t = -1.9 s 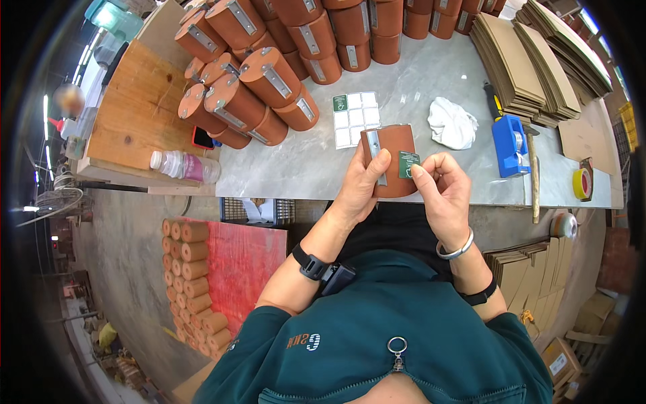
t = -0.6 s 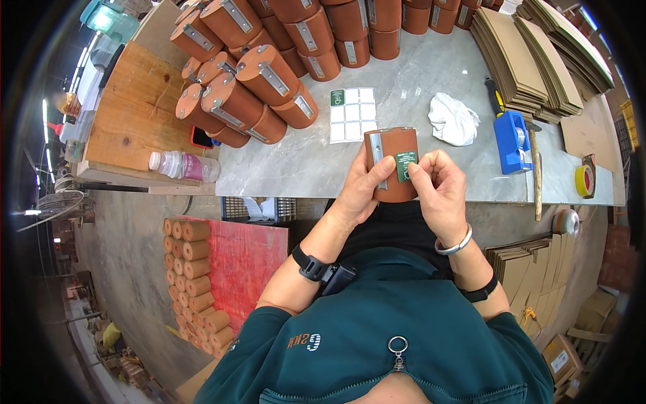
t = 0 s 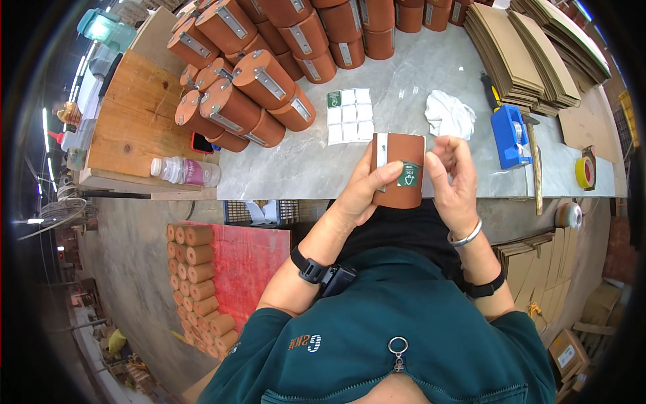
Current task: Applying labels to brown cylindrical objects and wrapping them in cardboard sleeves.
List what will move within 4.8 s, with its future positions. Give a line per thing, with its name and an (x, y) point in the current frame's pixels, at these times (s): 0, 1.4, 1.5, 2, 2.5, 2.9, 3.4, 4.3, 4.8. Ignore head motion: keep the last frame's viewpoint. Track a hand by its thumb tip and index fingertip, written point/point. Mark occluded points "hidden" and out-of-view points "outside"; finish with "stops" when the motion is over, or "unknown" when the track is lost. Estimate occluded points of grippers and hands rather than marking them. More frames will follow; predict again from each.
brown cylinder with metal brackets: (398, 170) (410, 174) (401, 173) (389, 154) (367, 170) (359, 153) (387, 149) (381, 142) (383, 141)
green label sticker: (409, 174) (416, 174) (404, 173) (396, 152) (370, 169) hidden hidden hidden hidden
cardboard sleeve sheet: (508, 46) (508, 46) (508, 46) (509, 45) (387, 133) (381, 144) (371, 131) (366, 116) (367, 116)
left hand: (400, 168)/(401, 140) (404, 158)/(414, 160) (400, 162)/(410, 161) (382, 148)/(397, 140) (354, 168)/(379, 153) (369, 179)/(355, 120) (387, 175)/(382, 125) (388, 145)/(389, 128) (391, 150)/(389, 129)
right hand: (426, 156)/(436, 144) (446, 126)/(462, 100) (492, 98)/(513, 80) (511, 70)/(535, 68) (406, 217)/(427, 170) (420, 203)/(402, 178) (417, 204)/(402, 181) (403, 159)/(401, 153) (401, 159)/(400, 151)

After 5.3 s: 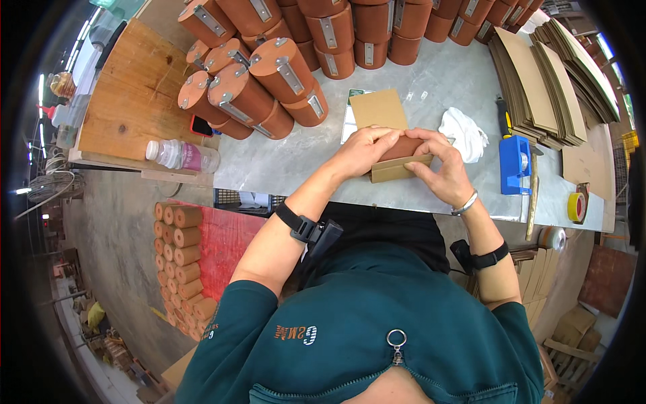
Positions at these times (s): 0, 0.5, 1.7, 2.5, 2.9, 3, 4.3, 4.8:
brown cylinder with metal brackets: (400, 149) (397, 144) (361, 143) hidden hidden hidden hidden hidden
cardboard sleeve sheet: (385, 121) (391, 148) (371, 132) (400, 124) (411, 164) (402, 174) hidden hidden
left hand: (397, 137)/(401, 134) (396, 157)/(395, 136) (356, 117)/(357, 112) (408, 125)/(399, 112) (428, 173)/(425, 142) (420, 180)/(420, 152) (419, 155)/(419, 118) (429, 168)/(429, 130)
right hand: (412, 167)/(419, 159) (406, 151)/(410, 131) (387, 168)/(386, 121) (398, 117)/(405, 107) (422, 141)/(415, 135) (413, 154)/(407, 144) (425, 146)/(434, 110) (430, 132)/(433, 114)

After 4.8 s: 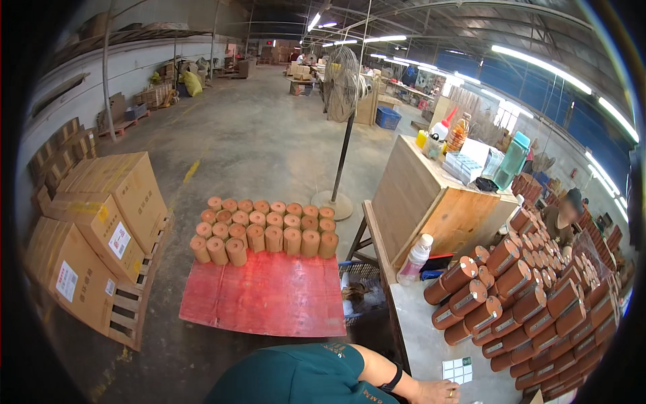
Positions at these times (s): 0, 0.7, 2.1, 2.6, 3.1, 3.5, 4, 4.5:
brown cylinder with metal brackets: hidden hidden hidden (433, 388) (433, 384) outside outside hidden
cardboard sleeve sheet: hidden outside outside outside outside (447, 403) outside outside
left hand: outside outside/(445, 398) (443, 393)/(445, 393) (437, 391)/(443, 391) (437, 387)/(446, 377) outside/(451, 401) outside outside
right hand: outside/(464, 401) outside outside/(442, 402) outside outside outside outside outside

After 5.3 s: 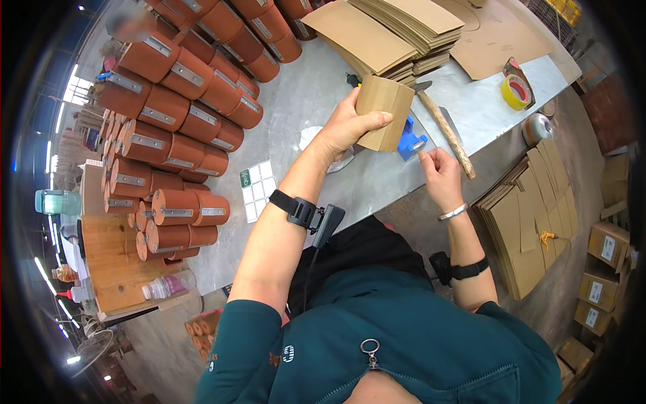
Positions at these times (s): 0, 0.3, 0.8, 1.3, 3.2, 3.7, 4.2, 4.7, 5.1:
cardboard sleeve sheet: (383, 113) (383, 117) (374, 135) (347, 147) (283, 244) (283, 251) (284, 250) (270, 250) (276, 249)
strip of clear tape: (417, 147) (417, 145) (382, 145) (357, 162) (318, 215) (312, 209) (302, 202) hidden hidden
left hand: (390, 117)/(383, 91) (394, 124)/(382, 94) (387, 155)/(365, 103) (362, 160)/(336, 117) (248, 261)/(308, 205) (244, 264)/(302, 208) (246, 268)/(301, 207) (237, 267)/(290, 201) (239, 269)/(296, 200)
right hand: (421, 154)/(426, 166) (422, 152)/(429, 161) (386, 145)/(398, 151) (361, 163)/(375, 165) (322, 215)/(330, 214) (319, 207)/(323, 209) (321, 211)/(299, 196) (317, 222)/(296, 192) (315, 225)/(295, 195)

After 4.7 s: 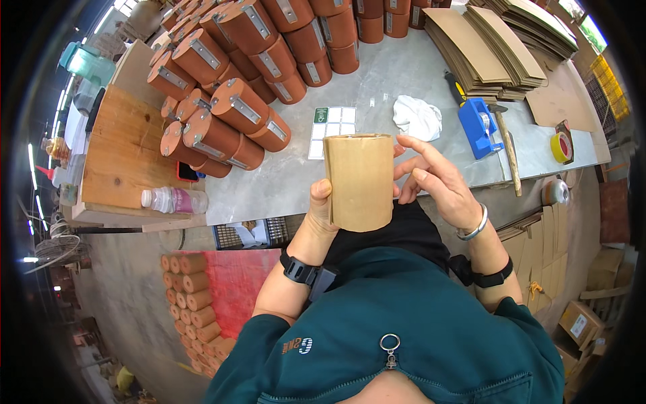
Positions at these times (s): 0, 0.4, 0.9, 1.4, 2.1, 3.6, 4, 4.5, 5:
brown cylinder with metal brackets: hidden hidden hidden (351, 150) (352, 176) (334, 168) (319, 165) (352, 174) (349, 171)
cardboard sleeve sheet: (360, 183) (362, 185) (357, 185) (346, 195) (346, 217) (334, 214) (320, 208) (350, 218) (347, 216)
strip of clear tape: hidden hidden hidden hidden (398, 180) (387, 174) (410, 163) (392, 176) (391, 181)
left hand: (325, 184)/(389, 145) (324, 188)/(389, 149) (321, 188)/(381, 151) (314, 192)/(369, 160) (320, 219)/(365, 178) (288, 217)/(368, 170) (288, 210)/(348, 170) (317, 222)/(373, 172) (312, 216)/(368, 175)
right hand: (419, 171)/(402, 139) (418, 173)/(402, 139) (419, 183)/(407, 143) (439, 169)/(434, 150) (410, 170)/(402, 160) (403, 175)/(406, 173) (419, 166)/(420, 170) (398, 171)/(402, 182) (401, 173)/(401, 180)

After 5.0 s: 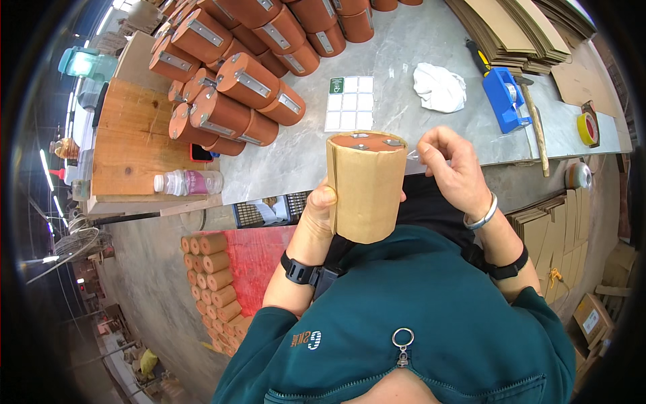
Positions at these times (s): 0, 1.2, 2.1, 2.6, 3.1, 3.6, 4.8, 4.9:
brown cylinder with metal brackets: (367, 143) (355, 150) (335, 148) hidden hidden hidden hidden hidden
cardboard sleeve sheet: (365, 192) (356, 200) (341, 195) (284, 272) (274, 294) (267, 272) (465, 102) (470, 97)
strip of clear tape: (413, 155) (399, 148) (383, 156) hidden hidden hidden hidden hidden
blue tape dispenser: (507, 99) (507, 99) (507, 99) (507, 99) (507, 99) (507, 99) (491, 115) (494, 121)
left hand: (327, 193)/(388, 148) (313, 204)/(382, 162) (290, 202)/(372, 152) (262, 286)/(294, 244) (258, 309)/(275, 270) (255, 283)/(270, 251) (470, 101)/(466, 87) (475, 94)/(472, 83)
right hand: (423, 145)/(424, 153) (409, 147)/(409, 144) (399, 152)/(393, 147) (329, 213)/(323, 215) (279, 220)/(272, 216) (343, 189)/(340, 184) (484, 131)/(497, 131) (487, 128)/(497, 129)

